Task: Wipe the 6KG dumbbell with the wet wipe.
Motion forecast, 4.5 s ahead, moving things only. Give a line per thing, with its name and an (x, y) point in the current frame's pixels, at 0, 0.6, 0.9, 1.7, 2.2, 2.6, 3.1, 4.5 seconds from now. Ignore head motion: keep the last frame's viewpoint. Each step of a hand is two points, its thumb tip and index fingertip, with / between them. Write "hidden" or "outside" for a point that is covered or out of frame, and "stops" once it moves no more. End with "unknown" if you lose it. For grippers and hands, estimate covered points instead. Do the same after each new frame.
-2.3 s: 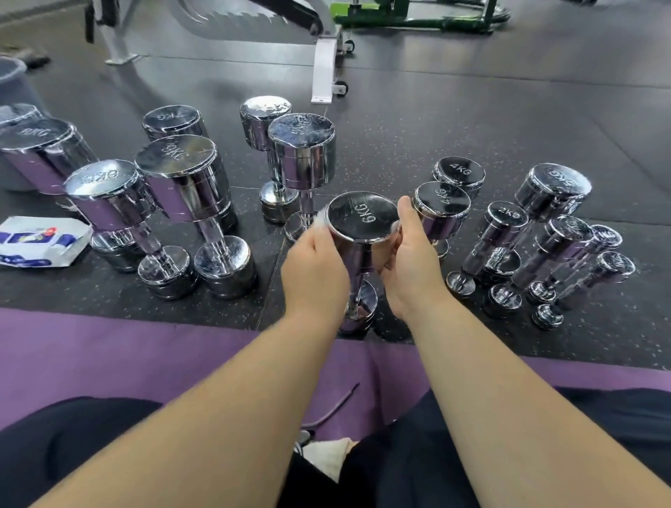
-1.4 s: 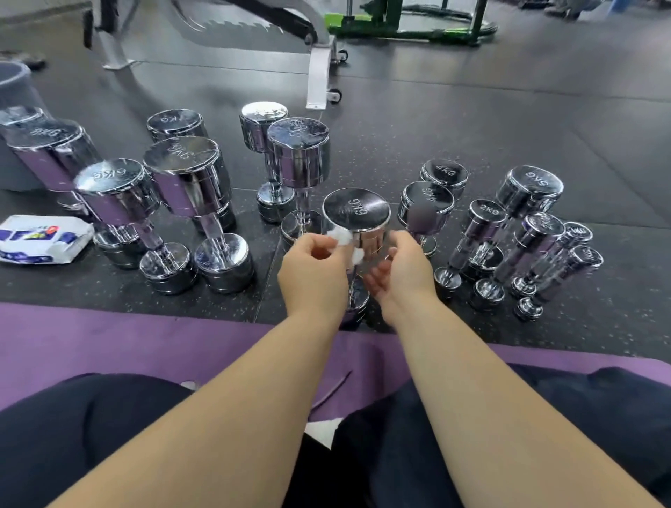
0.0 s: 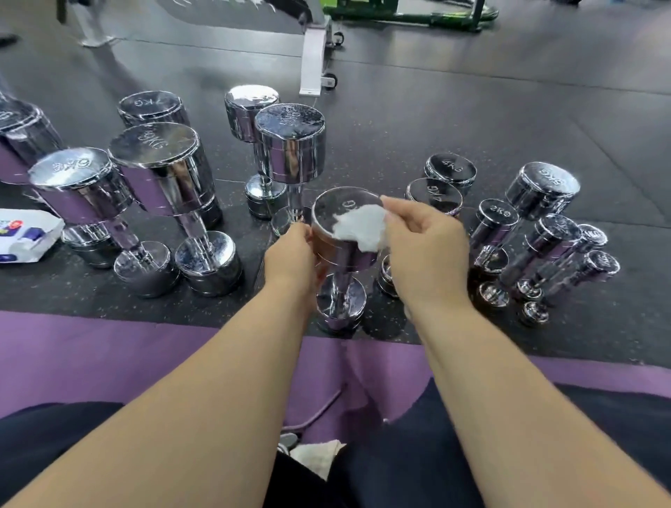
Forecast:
white wet wipe: (362, 226) (368, 270) (358, 279) (353, 274) (350, 270) (366, 264) (387, 257) (354, 303)
left hand: (314, 233)/(323, 232) (314, 236)/(330, 238) (348, 293)/(360, 281) (324, 225)/(350, 226) (319, 243)/(334, 245) (319, 240)/(332, 235) (321, 234)/(330, 233) (342, 291)/(347, 283)
right hand: (390, 218)/(380, 204) (370, 274)/(359, 248) (360, 285)/(353, 258) (397, 209)/(364, 220) (395, 217)/(366, 238) (393, 216)/(366, 234) (382, 238)/(374, 231) (356, 313)/(353, 285)

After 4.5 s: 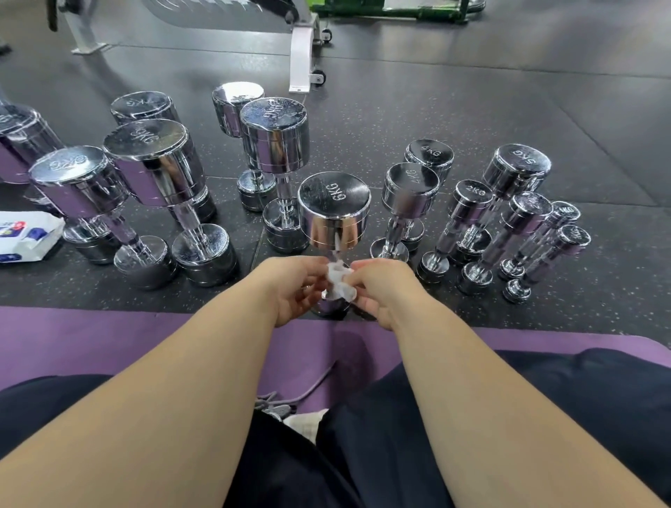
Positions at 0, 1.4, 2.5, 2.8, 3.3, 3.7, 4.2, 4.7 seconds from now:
white wet wipe: (340, 282) (331, 281) (334, 267) (334, 264) (334, 260) (333, 256) (327, 259) (330, 272)
left hand: (328, 271)/(333, 263) (322, 275)/(341, 256) (325, 283)/(322, 265) (325, 258)/(320, 251) (328, 249)/(331, 234) (323, 258)/(327, 251) (326, 270)/(334, 263) (340, 277)/(341, 273)
right hand: (342, 291)/(339, 265) (347, 272)/(342, 284) (323, 275)/(331, 270) (331, 259)/(330, 252) (332, 251)/(330, 236) (341, 264)/(325, 257) (333, 266)/(328, 262) (329, 281)/(329, 287)

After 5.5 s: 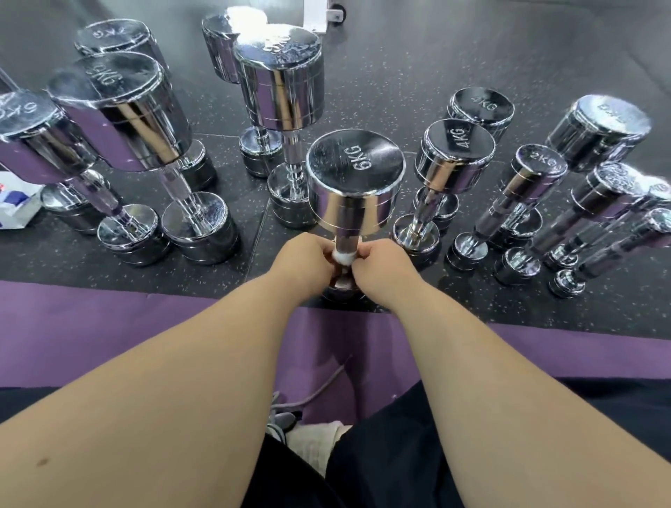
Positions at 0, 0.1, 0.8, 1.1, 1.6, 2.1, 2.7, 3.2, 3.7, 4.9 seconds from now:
white wet wipe: (344, 256) (344, 255) (349, 259) (346, 255) (344, 259) (324, 231) hidden hidden (334, 244) (338, 251)
left hand: (338, 272)/(345, 274) (343, 283)/(348, 278) (340, 275)/(333, 283) (331, 264)/(333, 268) (351, 266)/(338, 272) (328, 250)/(334, 257) (337, 233)/(348, 221) (357, 246)/(354, 225) (341, 266)/(350, 254) (322, 253)/(326, 262)
right hand: (349, 259)/(340, 266) (338, 257)/(336, 268) (359, 262)/(360, 276) (365, 259)/(360, 255) (356, 273)/(348, 269) (387, 260)/(377, 249) (391, 261)/(380, 251) (379, 263)/(368, 250) (355, 249)/(343, 239) (336, 268)/(338, 275)

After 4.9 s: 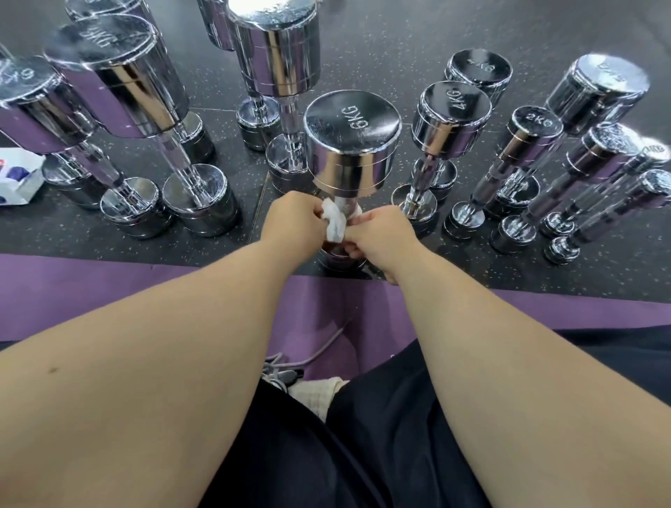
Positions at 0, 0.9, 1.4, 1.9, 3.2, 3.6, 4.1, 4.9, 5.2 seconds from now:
chrome 6KG dumbbell: (349, 180) (349, 183) (332, 167) (342, 168) stops
white wet wipe: (335, 219) (330, 235) (325, 233) (332, 232) (351, 199) (351, 204) (345, 223) hidden hidden
left hand: (320, 221)/(325, 230) (355, 270)/(335, 271) (321, 246)/(327, 229) (315, 214)/(325, 198) (307, 216)/(320, 208) (303, 214)/(317, 210) (314, 225)/(326, 225) (316, 203)/(342, 206) (313, 215)/(325, 203)
right hand: (334, 236)/(336, 243) (328, 241)/(326, 227) (336, 224)/(345, 228) (362, 228)/(354, 236) (351, 211)/(341, 221) (346, 232)/(350, 201) (361, 222)/(353, 223) (375, 215)/(364, 220) (372, 220)/(358, 216)

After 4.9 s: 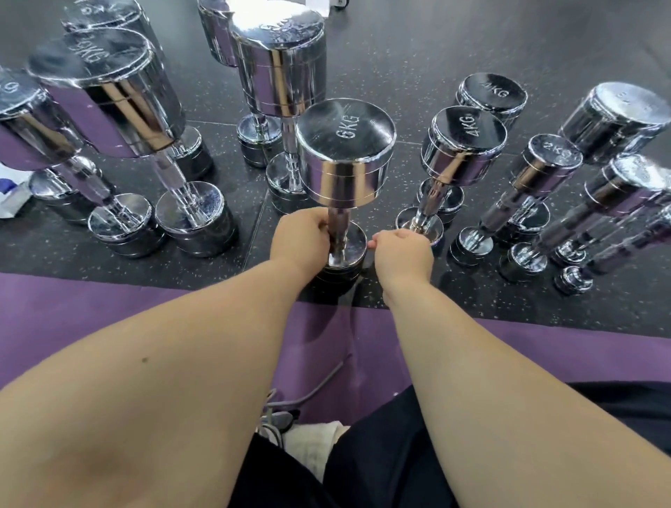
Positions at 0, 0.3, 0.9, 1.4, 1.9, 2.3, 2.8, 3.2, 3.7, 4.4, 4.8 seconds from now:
chrome 6KG dumbbell: (343, 190) (342, 190) (343, 191) (343, 191) (357, 200) (355, 197) (336, 237) (324, 239) (341, 242) (351, 243) (348, 240)
white wet wipe: hidden hidden (354, 226) (309, 266) (309, 256) (325, 240) (280, 240) (278, 238) (277, 274) (305, 259) (305, 256)
left hand: (317, 226)/(345, 231) (314, 240)/(327, 226) (317, 223)/(328, 231) (306, 269)/(293, 284) (313, 263)/(308, 276) (314, 231)/(325, 248) (275, 235)/(274, 254) (281, 241)/(271, 252) (283, 265)/(272, 286) (295, 278)/(300, 266) (306, 311)/(311, 263)
right hand: (380, 241)/(367, 246) (376, 245)/(362, 240) (384, 235)/(364, 216) (310, 201)/(312, 213) (327, 200)/(333, 219) (333, 204)/(334, 205) (330, 200)/(329, 206) (318, 222)/(316, 222) (344, 253)/(342, 261) (355, 280)/(352, 281) (305, 323)/(332, 289)

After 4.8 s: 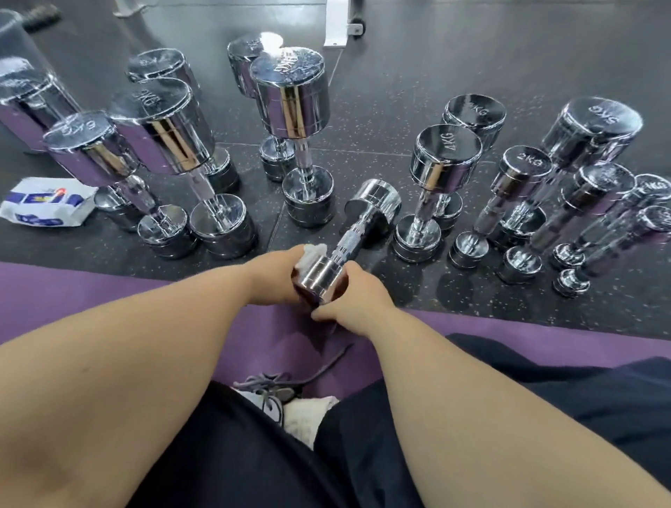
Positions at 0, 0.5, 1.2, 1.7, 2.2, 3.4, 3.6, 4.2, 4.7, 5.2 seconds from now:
chrome 6KG dumbbell: (349, 242) (342, 216) (352, 210) (352, 206) (353, 206) (348, 202) stops
white wet wipe: (311, 256) (325, 219) (353, 141) (358, 150) (357, 159) (348, 156) (332, 150) (302, 145) (324, 144) (355, 142)
left hand: (311, 303)/(318, 262) (339, 177)/(351, 197) (341, 144)/(354, 150) (337, 132)/(361, 146) (335, 150)/(344, 164) (333, 164)/(336, 159) (317, 153)/(330, 149) (303, 167)/(318, 192) (305, 140)/(302, 125) (305, 143)/(319, 137)
right hand: (310, 313)/(335, 285) (337, 147)/(353, 198) (398, 114)/(356, 161) (420, 130)/(363, 158) (433, 129)/(363, 155) (385, 120)/(367, 105) (386, 128)/(374, 108) (373, 127)/(361, 115) (328, 130)/(311, 120) (384, 139)/(372, 146)

